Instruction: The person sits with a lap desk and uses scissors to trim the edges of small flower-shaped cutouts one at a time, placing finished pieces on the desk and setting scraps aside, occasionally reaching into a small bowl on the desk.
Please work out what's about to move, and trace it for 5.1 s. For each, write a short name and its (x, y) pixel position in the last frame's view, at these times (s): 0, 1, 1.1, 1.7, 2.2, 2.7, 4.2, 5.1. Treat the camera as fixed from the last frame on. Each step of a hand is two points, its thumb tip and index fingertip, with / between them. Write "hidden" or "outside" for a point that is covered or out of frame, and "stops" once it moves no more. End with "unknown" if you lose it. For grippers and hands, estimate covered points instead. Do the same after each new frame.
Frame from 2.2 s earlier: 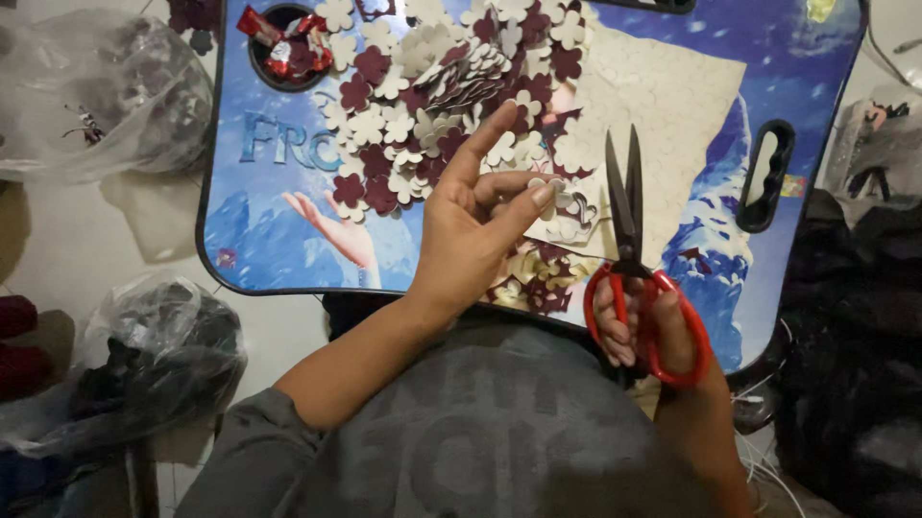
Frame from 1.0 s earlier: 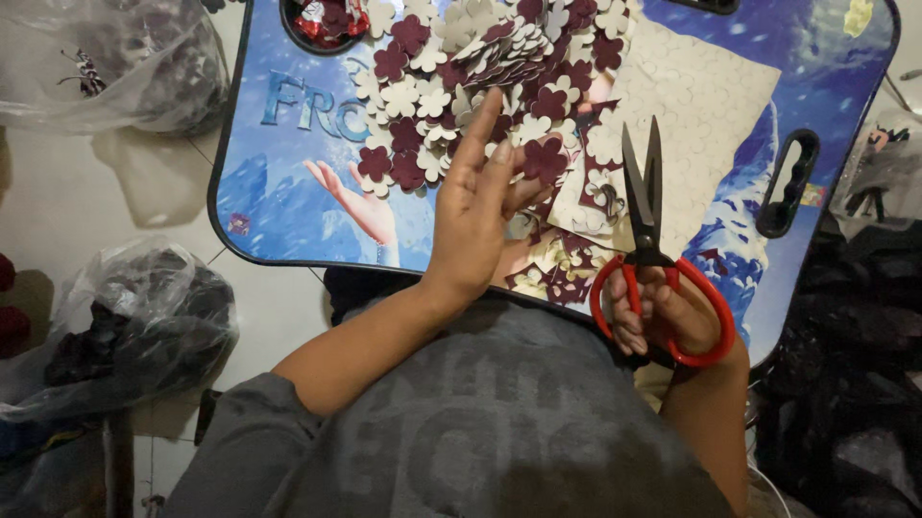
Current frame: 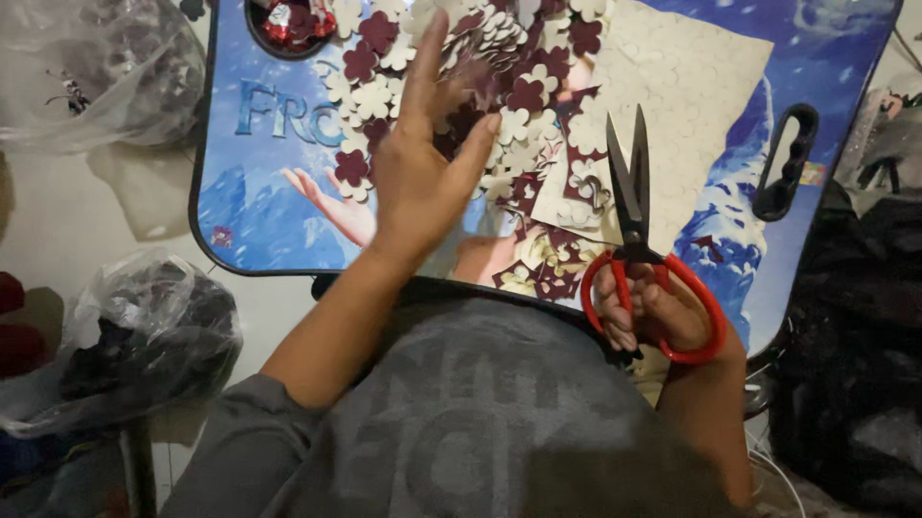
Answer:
red-handled scissors: (635, 248) (665, 237) (649, 249) (636, 256) (645, 253) (655, 254) (691, 229) (700, 237)
white-backed flower cutout piece: hidden (602, 163) (598, 146) (606, 187) (618, 208) (627, 204) (670, 170) (681, 178)
left hand: (491, 117)/(434, 13) (599, 171)/(585, 158) (585, 158)/(576, 143) (601, 206)/(589, 144) (626, 222)/(621, 179) (636, 219)/(629, 178) (669, 188)/(655, 130) (677, 184)/(659, 107)
right hand: (654, 290)/(605, 292) (714, 275)/(620, 275) (683, 304)/(608, 275) (653, 331)/(591, 249) (662, 332)/(606, 228) (682, 328)/(601, 242) (738, 309)/(631, 230) (754, 308)/(641, 263)

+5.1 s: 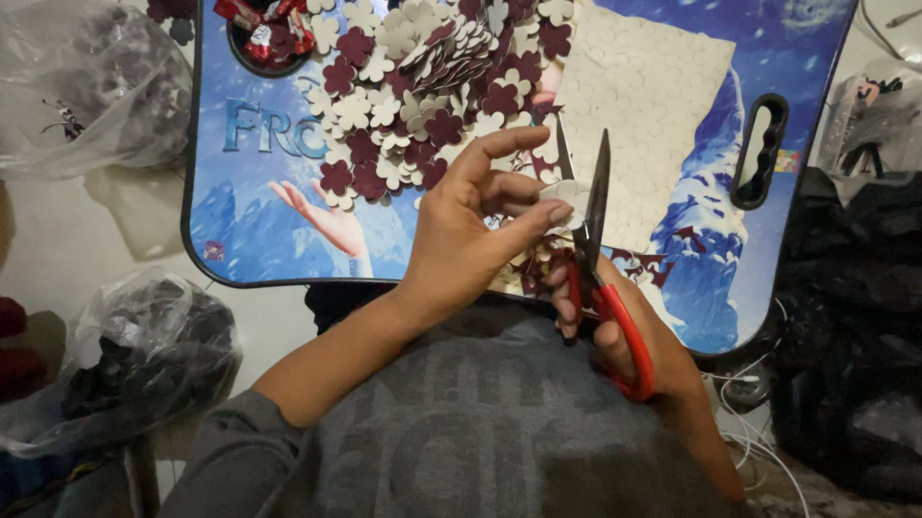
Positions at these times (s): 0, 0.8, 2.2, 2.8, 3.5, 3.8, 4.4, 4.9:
red-handled scissors: (588, 259) (575, 258) (604, 236) (588, 245) (590, 252) (589, 263) (593, 260) (601, 255)
white-backed flower cutout piece: (565, 203) (551, 206) (592, 196) (580, 215) (578, 232) (573, 233) (566, 231) (546, 196)
left hand: (559, 209)/(541, 136) (546, 202)/(521, 119) (589, 214)/(574, 205) (568, 215)/(560, 189) (572, 231)/(572, 189) (564, 235)/(562, 191) (560, 226)/(560, 205) (540, 184)/(556, 168)
right hand: (615, 332)/(551, 282) (609, 332)/(563, 308) (622, 307)/(557, 254) (598, 325)/(545, 263) (613, 330)/(546, 237) (617, 334)/(548, 250) (611, 329)/(569, 301) (615, 317)/(570, 280)

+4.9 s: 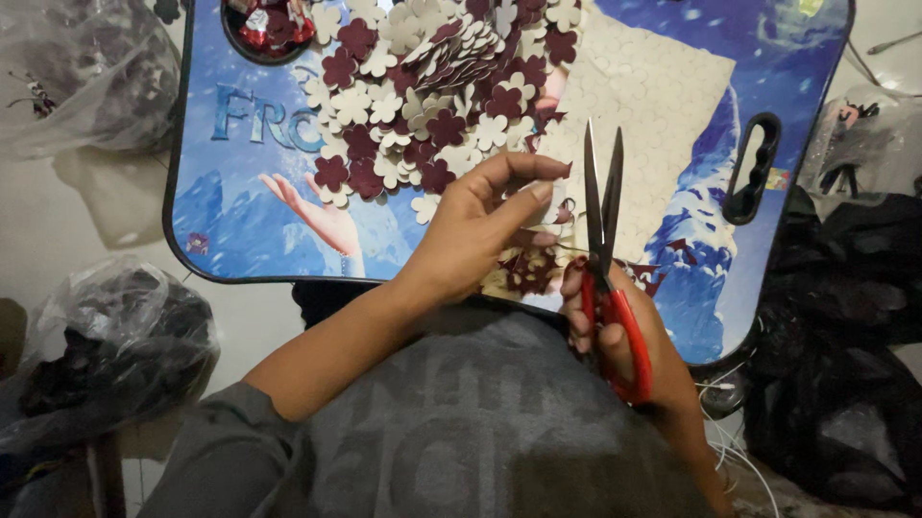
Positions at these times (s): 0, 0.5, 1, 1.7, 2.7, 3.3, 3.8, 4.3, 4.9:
red-handled scissors: (599, 265) (633, 261) (637, 258) (642, 264) (665, 265) (664, 260) (665, 259) (653, 264) (642, 264)
white-backed flower cutout piece: (547, 203) (604, 212) (615, 209) (613, 207) (647, 213) (648, 193) (654, 198) (643, 201) (639, 201)
left hand: (543, 191)/(559, 176) (608, 223)/(607, 146) (621, 220)/(617, 169) (614, 215)/(612, 171) (660, 214)/(648, 139) (643, 203)/(612, 119) (651, 211)/(624, 111) (629, 211)/(597, 95) (625, 201)/(599, 98)
right hand: (614, 328)/(565, 287) (649, 337)/(590, 274) (648, 330)/(596, 280) (667, 334)/(608, 300) (702, 345)/(615, 290) (684, 330)/(615, 285) (701, 340)/(613, 279) (688, 340)/(613, 302) (676, 338)/(611, 306)

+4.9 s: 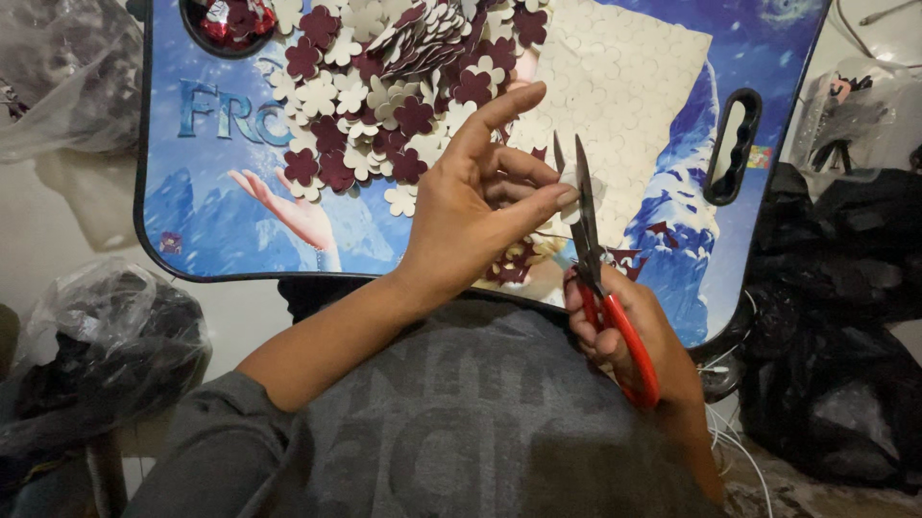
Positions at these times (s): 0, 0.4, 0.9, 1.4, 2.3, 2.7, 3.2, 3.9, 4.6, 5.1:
red-handled scissors: (589, 259) (599, 252) (611, 246) (607, 251) (614, 255) (611, 254) (608, 250) (615, 243) (618, 242) (622, 250)
white-backed flower cutout piece: (579, 194) (583, 196) (608, 214) (598, 218) (601, 228) (595, 224) (587, 217) (562, 166) (582, 176) (601, 193)
left hand: (565, 195)/(533, 87) (581, 211)/(571, 149) (593, 227)/(586, 221) (587, 229)/(573, 222) (604, 229)/(603, 200) (596, 222)/(596, 194) (585, 209)/(589, 192) (563, 184)/(546, 119) (581, 187)/(576, 102) (599, 207)/(598, 156)
right hand: (614, 336)/(567, 302) (636, 325)/(550, 270) (650, 321)/(564, 273) (631, 333)/(564, 248) (633, 334)/(572, 232) (637, 332)/(569, 268) (626, 323)/(577, 287) (629, 312)/(575, 270) (620, 333)/(576, 262) (642, 351)/(579, 257)

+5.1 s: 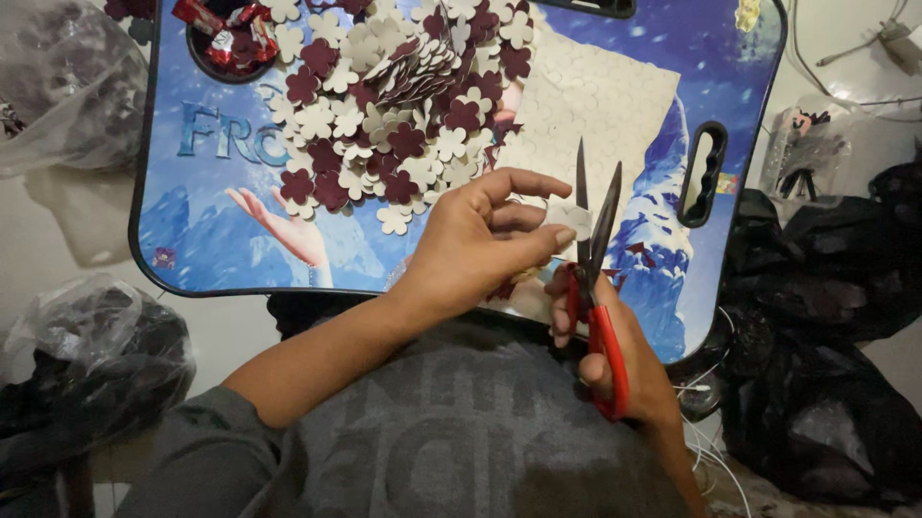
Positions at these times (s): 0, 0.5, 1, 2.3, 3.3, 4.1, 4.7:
white-backed flower cutout piece: (568, 224) (571, 229) (569, 231) (561, 226) (589, 242) (588, 257) (581, 256)
left hand: (565, 237)/(566, 190) (566, 243)/(572, 197) (571, 241)/(569, 197) (555, 215)/(542, 162) (587, 261)/(581, 225) (591, 261)/(590, 236) (581, 255)/(582, 228)
right hand: (601, 369)/(551, 281) (608, 373)/(555, 289) (608, 368)/(561, 301) (617, 370)/(571, 331) (630, 364)/(557, 282) (629, 377)/(556, 268) (633, 375)/(552, 283)

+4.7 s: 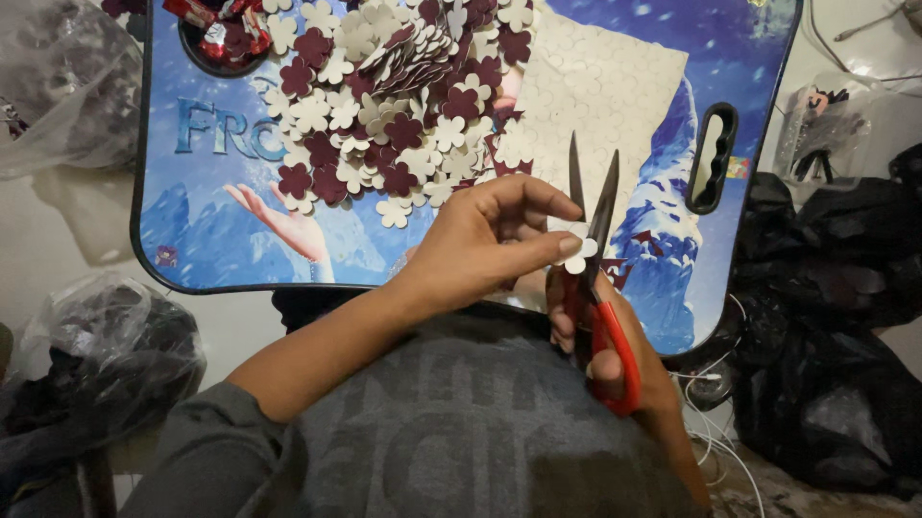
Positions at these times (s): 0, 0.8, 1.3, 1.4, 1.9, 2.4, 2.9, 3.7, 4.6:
white-backed flower cutout piece: (572, 245) (558, 236) (550, 211) (550, 211) (547, 193) (564, 206) (567, 209) (560, 201) (555, 210)
left hand: (571, 244)/(574, 216) (550, 229)/(548, 182) (543, 206)/(535, 167) (541, 200)/(538, 172) (542, 208)/(539, 165) (560, 217)/(557, 186) (563, 218)/(563, 185) (557, 211)/(539, 147) (554, 223)/(539, 139)
right hand: (621, 368)/(546, 273) (625, 362)/(563, 313) (620, 356)/(564, 310) (620, 354)/(564, 306) (596, 354)/(548, 283) (598, 356)/(550, 273) (607, 353)/(556, 284) (586, 351)/(555, 291) (603, 366)/(548, 298)

